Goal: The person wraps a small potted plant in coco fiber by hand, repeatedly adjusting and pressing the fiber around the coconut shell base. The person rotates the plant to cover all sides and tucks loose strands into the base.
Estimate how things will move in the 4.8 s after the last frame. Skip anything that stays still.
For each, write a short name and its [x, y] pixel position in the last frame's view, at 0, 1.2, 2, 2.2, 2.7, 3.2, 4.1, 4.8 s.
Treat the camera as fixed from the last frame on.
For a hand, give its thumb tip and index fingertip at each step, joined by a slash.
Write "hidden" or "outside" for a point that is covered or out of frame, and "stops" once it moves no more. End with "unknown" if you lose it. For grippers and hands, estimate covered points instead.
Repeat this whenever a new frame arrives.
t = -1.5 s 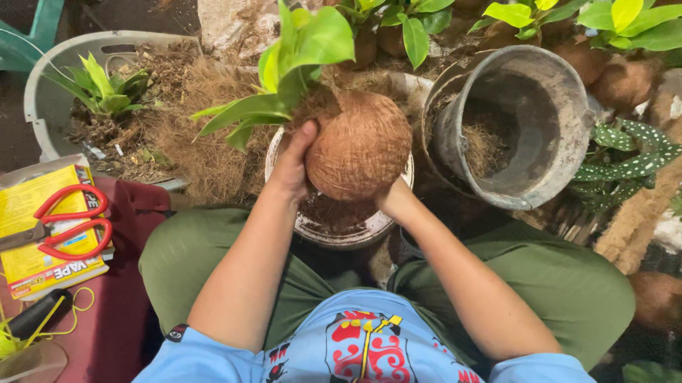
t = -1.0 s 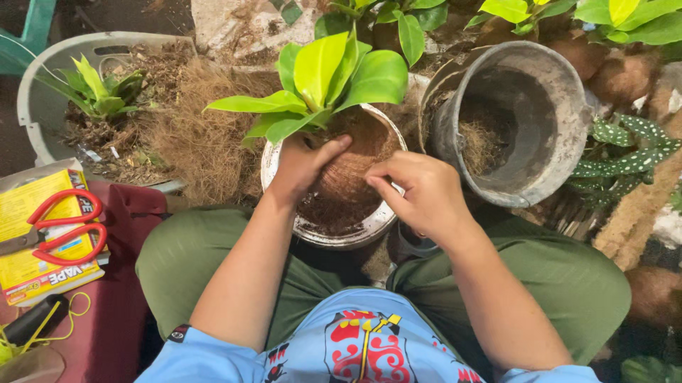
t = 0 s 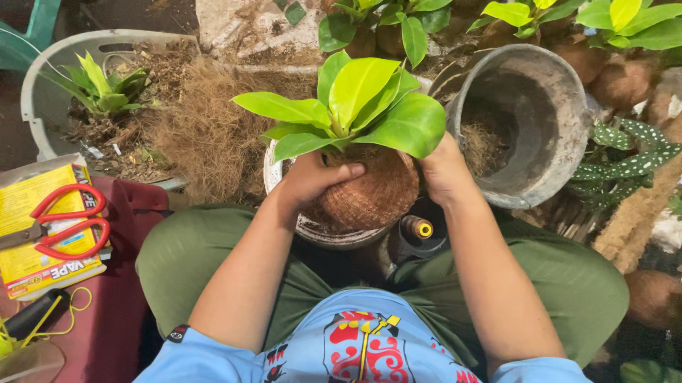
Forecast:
green plant in coco fiber ball: [364, 165] [382, 133] [375, 131] [370, 135] [373, 141] [376, 137] [386, 141] [376, 139]
left hand: [360, 171]/[351, 124] [372, 169]/[339, 105] [320, 134]/[346, 110] [322, 128]/[353, 122] [323, 125]/[358, 130] [339, 146]/[330, 115] [384, 173]/[346, 117] [335, 124]/[347, 119]
right hand: [405, 137]/[400, 123] [436, 127]/[412, 107] [436, 114]/[410, 101] [428, 123]/[405, 105] [434, 118]/[401, 105] [423, 115]/[394, 108] [437, 118]/[406, 107] [421, 124]/[395, 118]

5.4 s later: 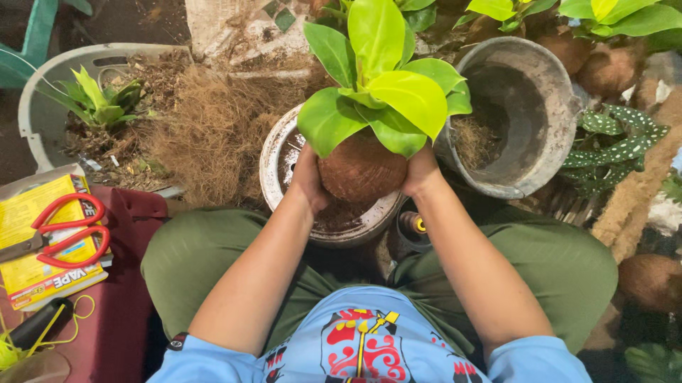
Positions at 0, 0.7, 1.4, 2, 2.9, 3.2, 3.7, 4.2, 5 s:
green plant in coco fiber ball: [364, 144] [369, 140] [374, 125] [362, 154] [349, 146] [349, 149] [355, 144] [357, 137] [351, 126]
left hand: [319, 126]/[352, 126] [326, 133]/[341, 117] [345, 144]/[327, 111] [318, 150]/[325, 142] [299, 135]/[332, 134] [304, 139]/[333, 137] [332, 158]/[306, 142] [335, 151]/[312, 131] [323, 147]/[322, 126]
right hand: [406, 116]/[377, 109] [416, 115]/[386, 107] [422, 111]/[399, 99] [394, 141]/[375, 136] [378, 149]/[375, 122] [362, 165]/[362, 135] [367, 168]/[382, 118] [362, 161]/[388, 112] [348, 189]/[394, 102]

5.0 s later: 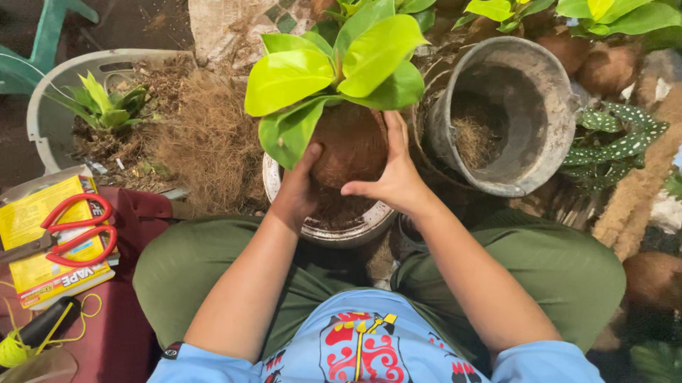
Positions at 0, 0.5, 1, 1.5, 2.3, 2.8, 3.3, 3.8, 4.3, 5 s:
green plant in coco fiber ball: [345, 128] [345, 127] [342, 125] [338, 123] [359, 140] [356, 140] [358, 122] [350, 128] [347, 126] [343, 122]
left hand: [318, 149]/[317, 129] [321, 136]/[308, 119] [313, 132]/[314, 125] [305, 135]/[315, 130] [289, 149]/[318, 115] [312, 135]/[326, 121] [311, 114]/[327, 114] [292, 120]/[327, 118] [301, 123]/[326, 123] [295, 125]/[319, 118]
right hand: [343, 191]/[388, 104] [342, 188]/[382, 99] [338, 188]/[378, 107] [341, 189]/[367, 103] [403, 118]/[382, 113] [409, 122]/[385, 111] [408, 108]/[377, 102] [400, 120]/[391, 107] [333, 188]/[389, 115] [330, 187]/[379, 111]

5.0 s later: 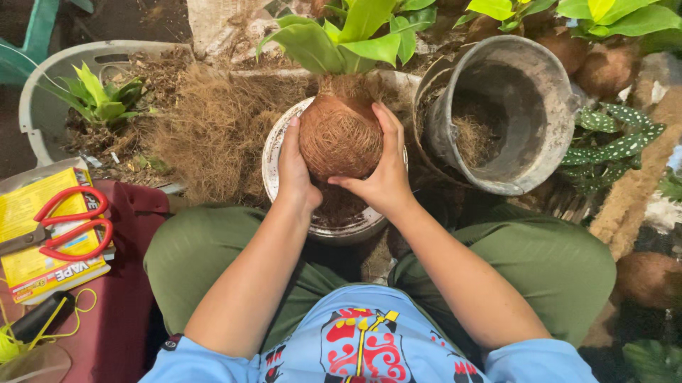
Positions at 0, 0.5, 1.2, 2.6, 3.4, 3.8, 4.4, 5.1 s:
green plant in coco fiber ball: [341, 117] [336, 118] [339, 120] [356, 156] [365, 147] [358, 153] [366, 147] [359, 151]
left hand: [292, 120]/[317, 113] [285, 121]/[309, 114] [302, 128]/[306, 115] [324, 122]/[343, 119] [283, 146]/[320, 120] [275, 155]/[310, 126] [319, 136]/[341, 137] [308, 133]/[338, 128]
right hand: [328, 182]/[379, 105] [325, 181]/[372, 101] [334, 179]/[381, 101] [415, 110]/[376, 110] [416, 122]/[378, 122] [412, 128]/[373, 126] [411, 120]/[381, 117] [405, 118]/[370, 120]

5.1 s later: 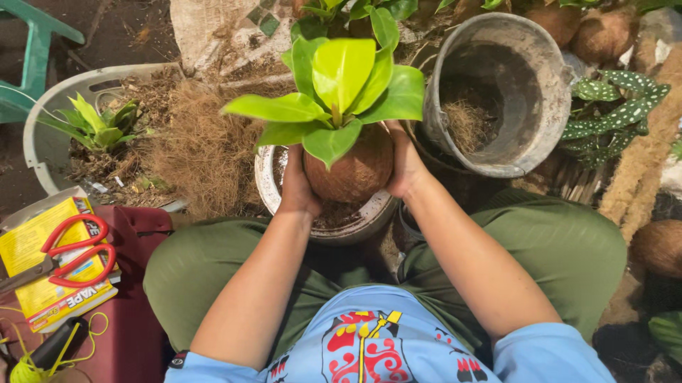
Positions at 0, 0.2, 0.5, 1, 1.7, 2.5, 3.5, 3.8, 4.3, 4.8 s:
green plant in coco fiber ball: [345, 149] [346, 150] [345, 151] [341, 156] [345, 151] [342, 142] [331, 139] [339, 129] stops
left hand: [291, 137]/[323, 128] [289, 136]/[320, 129] [292, 135]/[314, 124] [289, 139]/[320, 133] [311, 140]/[334, 132] [298, 128]/[300, 117] [279, 132]/[296, 126] [256, 139]/[256, 137] [272, 143]/[273, 137] [307, 148]/[290, 132]
right hand: [386, 111]/[353, 116] [379, 115]/[354, 110] [380, 114]/[348, 117] [384, 113]/[355, 117] [368, 140]/[403, 106] [374, 125]/[373, 112] [378, 145]/[382, 123] [398, 156]/[409, 130] [397, 157]/[406, 134] [384, 164]/[399, 121]

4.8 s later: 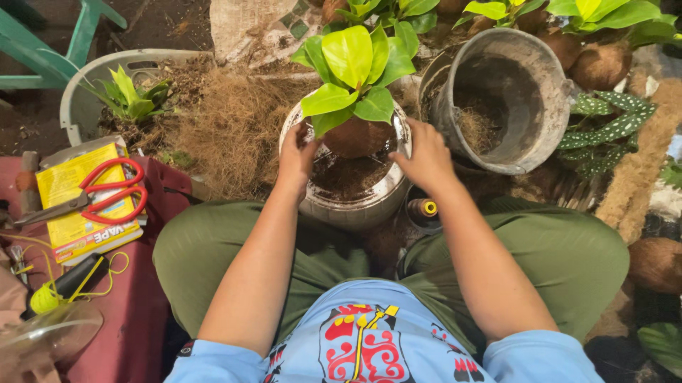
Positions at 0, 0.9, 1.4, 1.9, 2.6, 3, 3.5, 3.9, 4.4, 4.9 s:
green plant in coco fiber ball: [356, 117] [325, 90] [324, 89] [325, 87] [325, 91] [337, 94] [352, 123] stops
left hand: [322, 136]/[307, 121] [312, 95]/[295, 83] [314, 93]/[300, 86] [324, 94]/[304, 83] [322, 96]/[305, 84] [317, 98]/[311, 91] [316, 115]/[319, 112] [299, 103]/[311, 99] [294, 114]/[325, 114] [311, 115]/[315, 111]
right hand: [393, 158]/[410, 120] [328, 156]/[353, 67] [321, 144]/[353, 64] [317, 140]/[354, 65] [331, 130]/[351, 64] [337, 140]/[368, 74] [368, 143]/[366, 113] [379, 116]/[370, 110] [388, 93]/[362, 94] [391, 99]/[369, 97]

